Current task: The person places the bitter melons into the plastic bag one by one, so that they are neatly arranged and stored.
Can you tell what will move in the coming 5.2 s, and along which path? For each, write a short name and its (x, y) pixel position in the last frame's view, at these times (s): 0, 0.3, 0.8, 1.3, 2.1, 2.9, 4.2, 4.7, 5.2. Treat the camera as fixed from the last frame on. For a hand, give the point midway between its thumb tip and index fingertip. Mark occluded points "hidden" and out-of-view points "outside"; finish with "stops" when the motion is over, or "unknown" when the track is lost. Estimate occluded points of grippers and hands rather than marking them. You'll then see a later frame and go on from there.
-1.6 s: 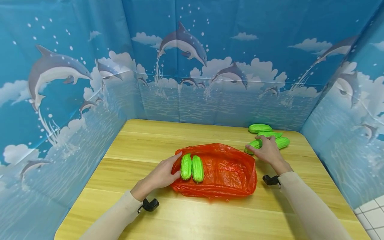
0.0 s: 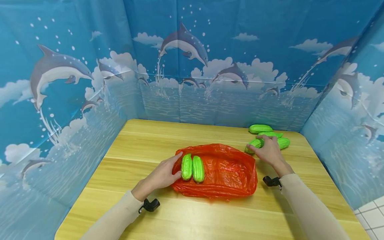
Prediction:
green bitter melon: (254, 145) (254, 143) (254, 140) (256, 137) (253, 138) (244, 144) (226, 155) (222, 159) (219, 163)
right hand: (257, 141) (257, 139) (257, 136) (261, 132) (259, 133) (249, 137) (232, 146) (226, 152) (222, 157)

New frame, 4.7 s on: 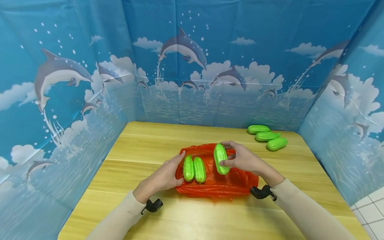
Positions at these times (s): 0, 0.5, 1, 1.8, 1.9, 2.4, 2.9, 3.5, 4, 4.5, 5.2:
green bitter melon: (221, 159) (219, 163) (215, 165) (212, 169) stops
right hand: (225, 153) (221, 157) (218, 159) (216, 162) (217, 163) (219, 165) (218, 165) (237, 142) (261, 134) (275, 134) (280, 137)

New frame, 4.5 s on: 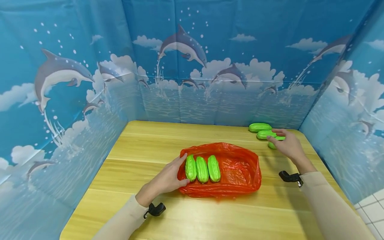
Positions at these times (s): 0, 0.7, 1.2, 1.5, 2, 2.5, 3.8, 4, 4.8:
green bitter melon: (277, 142) (278, 142) (278, 142) (277, 143) (278, 144) (279, 146) (274, 146) (272, 146) (265, 143)
right hand: (276, 133) (282, 135) (283, 138) (281, 140) (281, 140) (282, 143) (279, 140) (277, 140) (270, 138)

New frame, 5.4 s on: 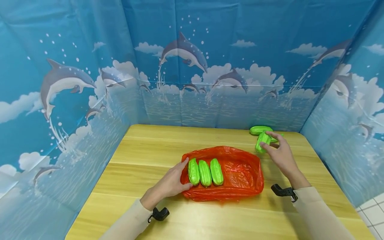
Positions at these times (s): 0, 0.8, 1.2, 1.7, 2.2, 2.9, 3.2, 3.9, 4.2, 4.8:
green bitter melon: (263, 142) (257, 142) (253, 142) (248, 144) (244, 147) (239, 153) (237, 156) (236, 163) (234, 166) (230, 166)
right hand: (269, 136) (265, 135) (262, 136) (257, 139) (251, 142) (244, 148) (242, 150) (237, 157) (235, 158) (232, 160)

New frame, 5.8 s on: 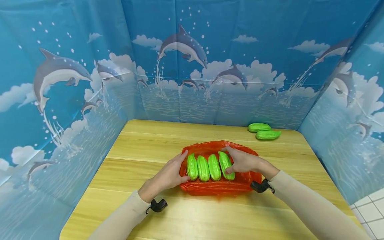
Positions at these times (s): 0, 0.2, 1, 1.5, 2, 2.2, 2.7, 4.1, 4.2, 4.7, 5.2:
right hand: (228, 161) (228, 162) (230, 162) (231, 160) (234, 149) (237, 145) (244, 135) (268, 132) stops

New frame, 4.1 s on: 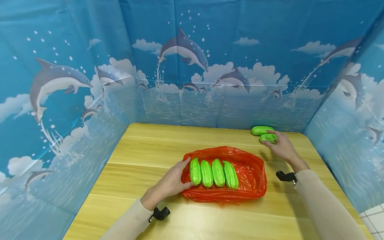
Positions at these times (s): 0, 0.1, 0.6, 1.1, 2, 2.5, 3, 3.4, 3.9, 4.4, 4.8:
green bitter melon: (271, 139) (271, 139) (270, 138) (271, 139) (272, 141) (273, 142) (274, 143) (273, 142) (270, 142) (264, 141) (257, 142)
right hand: (271, 136) (273, 136) (274, 136) (273, 137) (272, 140) (274, 141) (278, 140) (279, 140) (276, 140) (269, 139) (263, 134)

